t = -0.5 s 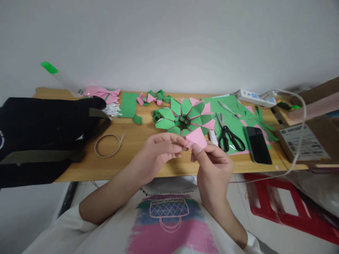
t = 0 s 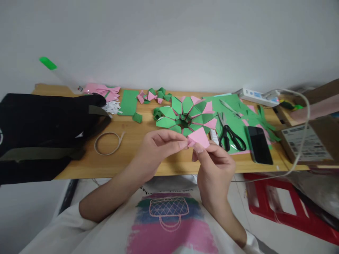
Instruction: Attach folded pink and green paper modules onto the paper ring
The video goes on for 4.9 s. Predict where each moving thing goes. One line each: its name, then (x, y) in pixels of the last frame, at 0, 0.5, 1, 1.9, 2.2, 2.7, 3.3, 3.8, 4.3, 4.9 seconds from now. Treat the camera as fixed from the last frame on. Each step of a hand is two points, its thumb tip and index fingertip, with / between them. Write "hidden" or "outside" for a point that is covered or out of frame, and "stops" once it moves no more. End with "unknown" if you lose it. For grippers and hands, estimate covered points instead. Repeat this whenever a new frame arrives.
folded pink paper module: (199, 138) (200, 138) (196, 135) (195, 138) (196, 139) (195, 140) (194, 137) (196, 138) (193, 140) (192, 148)
left hand: (189, 144)/(188, 143) (193, 144)/(190, 142) (190, 139)/(186, 139) (188, 148)/(180, 138) (191, 147)/(183, 139) (185, 144)/(182, 130) (183, 148)/(186, 141) (192, 159)/(194, 157) (190, 145)/(186, 157) (187, 149)/(184, 158)
right hand: (194, 144)/(196, 154) (195, 144)/(197, 154) (201, 145)/(195, 151) (195, 144)/(195, 152) (198, 146)/(199, 154) (192, 149)/(195, 158) (194, 148)/(196, 156) (193, 148)/(196, 157) (194, 148)/(189, 153) (199, 163)/(204, 151)

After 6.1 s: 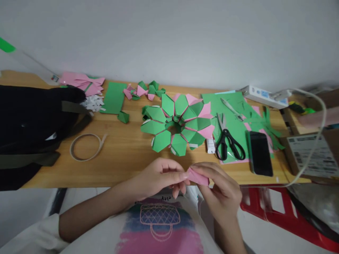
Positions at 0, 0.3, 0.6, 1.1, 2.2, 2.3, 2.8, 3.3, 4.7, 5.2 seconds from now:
folded pink paper module: (197, 176) (210, 163) (220, 160) (215, 159) (195, 153) (195, 153) (193, 153) (193, 153) (188, 154) (186, 154)
left hand: (194, 176)/(187, 188) (182, 178)/(185, 181) (182, 159)/(181, 151) (179, 151)/(180, 148) (178, 152)/(182, 148) (178, 153)/(182, 147) (177, 154)/(182, 148) (182, 155)/(184, 145) (188, 156)/(186, 144) (184, 155)/(186, 147)
right hand: (196, 176)/(191, 171) (210, 166)/(208, 158) (217, 162)/(214, 156) (214, 162)/(210, 154) (199, 159)/(196, 145) (199, 159)/(195, 146) (196, 160)/(195, 144) (196, 160)/(192, 145) (194, 155)/(187, 147) (193, 152)/(187, 145)

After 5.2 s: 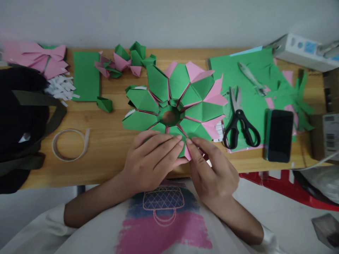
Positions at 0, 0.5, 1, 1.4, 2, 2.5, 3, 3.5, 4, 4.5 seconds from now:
folded pink paper module: (185, 154) (188, 151) (189, 157) (184, 158) (181, 159) (180, 158) (162, 174) (163, 154) (167, 145) (169, 143)
green and pink paper ring: (171, 114) (172, 114) (172, 115) (173, 118) (169, 121) (168, 122) (163, 131) (163, 128) (162, 127) (161, 126)
left hand: (182, 155)/(185, 146) (177, 153)/(185, 148) (179, 148)/(184, 142) (173, 144)/(177, 146) (177, 151)/(172, 156) (173, 145)/(174, 152) (148, 151)/(159, 173) (150, 135)/(159, 132) (159, 150)/(159, 150) (166, 148)/(160, 145)
right hand: (194, 151)/(186, 142) (193, 155)/(188, 142) (210, 164)/(212, 154) (198, 152)/(200, 147) (190, 154)/(186, 156) (186, 163)/(184, 158) (175, 179)/(159, 180) (165, 157)/(165, 162) (168, 147)/(167, 147) (171, 149)/(161, 146)

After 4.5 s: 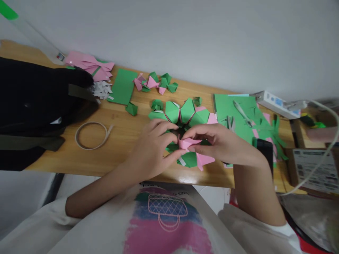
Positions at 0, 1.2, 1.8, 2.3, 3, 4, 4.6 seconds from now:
folded pink paper module: (187, 144) (176, 135) (176, 139) (176, 139) (178, 146) (179, 151) (177, 148)
left hand: (184, 148)/(178, 145) (179, 142)/(174, 147) (174, 140)/(174, 148) (176, 137)/(174, 147) (174, 144)/(165, 151) (173, 156)/(177, 156) (174, 153)/(177, 152)
right hand: (189, 147)/(182, 144) (183, 138)/(178, 139) (179, 140)/(177, 140) (182, 134)/(176, 135) (189, 150)/(179, 148) (182, 158)/(180, 154) (181, 154)/(176, 152)

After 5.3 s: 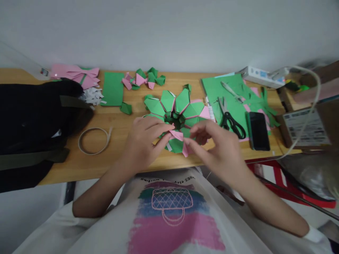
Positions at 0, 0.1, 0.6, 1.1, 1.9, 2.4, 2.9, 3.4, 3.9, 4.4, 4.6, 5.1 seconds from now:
folded pink paper module: (176, 135) (177, 134) (174, 145) (172, 153) (167, 132) (172, 128) (171, 130) (170, 133) (173, 154) (182, 148) (185, 142) (188, 143)
left hand: (172, 131)/(174, 129) (171, 133)/(174, 131) (165, 139)/(171, 135) (164, 151)/(163, 153) (158, 134)/(167, 130) (168, 126)/(168, 129) (166, 128)/(169, 128) (163, 134)/(170, 130) (161, 149)/(162, 147) (170, 157)/(178, 154) (173, 153)/(184, 148) (178, 152)/(186, 146)
right hand: (184, 139)/(188, 136) (180, 154)/(184, 151) (184, 154)/(177, 152) (186, 156)/(178, 153) (184, 148)/(178, 148) (180, 146)/(176, 143) (182, 143)/(180, 144) (184, 142)/(182, 145) (185, 151)/(180, 150) (184, 153)/(184, 145) (184, 153)/(190, 141) (192, 162)/(190, 173)

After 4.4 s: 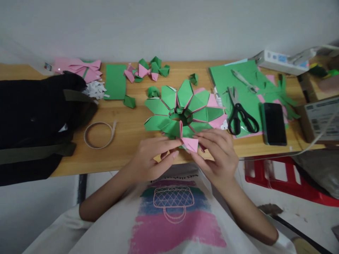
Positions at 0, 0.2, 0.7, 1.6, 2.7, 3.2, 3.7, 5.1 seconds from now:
folded pink paper module: (189, 143) (192, 135) (195, 137) (201, 140) (200, 143) (200, 143) (199, 144) (197, 145)
left hand: (176, 151)/(184, 149) (179, 147)/(190, 142) (184, 146)/(193, 140) (192, 150)/(189, 148) (189, 147)/(185, 151) (190, 148)/(185, 151) (187, 145)/(181, 155) (188, 148)/(181, 159)
right hand: (191, 147)/(191, 139) (190, 147)/(198, 134) (199, 157)/(197, 169) (198, 146)/(195, 154) (196, 150)/(193, 158) (194, 152)/(193, 160) (193, 154)/(192, 164) (194, 153)/(197, 168)

